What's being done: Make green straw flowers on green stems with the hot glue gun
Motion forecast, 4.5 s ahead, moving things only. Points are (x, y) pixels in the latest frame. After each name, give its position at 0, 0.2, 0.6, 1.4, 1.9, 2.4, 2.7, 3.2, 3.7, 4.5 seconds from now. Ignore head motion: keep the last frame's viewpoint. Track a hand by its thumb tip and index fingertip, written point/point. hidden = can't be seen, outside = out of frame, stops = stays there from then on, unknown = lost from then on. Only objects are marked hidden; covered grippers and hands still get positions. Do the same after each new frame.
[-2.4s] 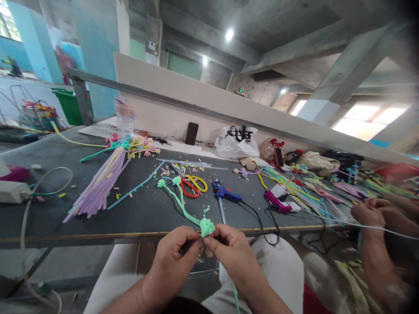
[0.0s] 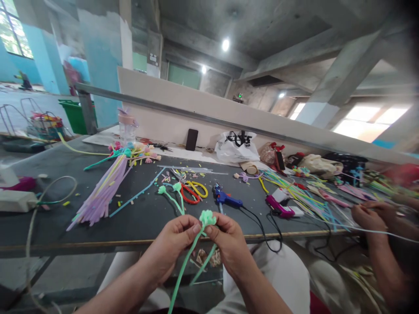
left hand: (204, 227)/(204, 232) (203, 228)/(204, 240) (199, 231)/(191, 235) (198, 241)/(204, 250) (208, 230)/(211, 230) (204, 227)/(204, 228) (204, 233)/(200, 243) (205, 236)/(195, 242) (198, 241)/(198, 252) (208, 233)/(207, 235)
right hand: (203, 228)/(205, 228) (202, 228)/(205, 230) (199, 227)/(200, 228) (202, 228)/(205, 237) (205, 235)/(202, 236) (205, 236)/(206, 236) (202, 236)/(203, 237) (203, 234)/(206, 235) (204, 237)/(212, 246) (207, 233)/(205, 233)

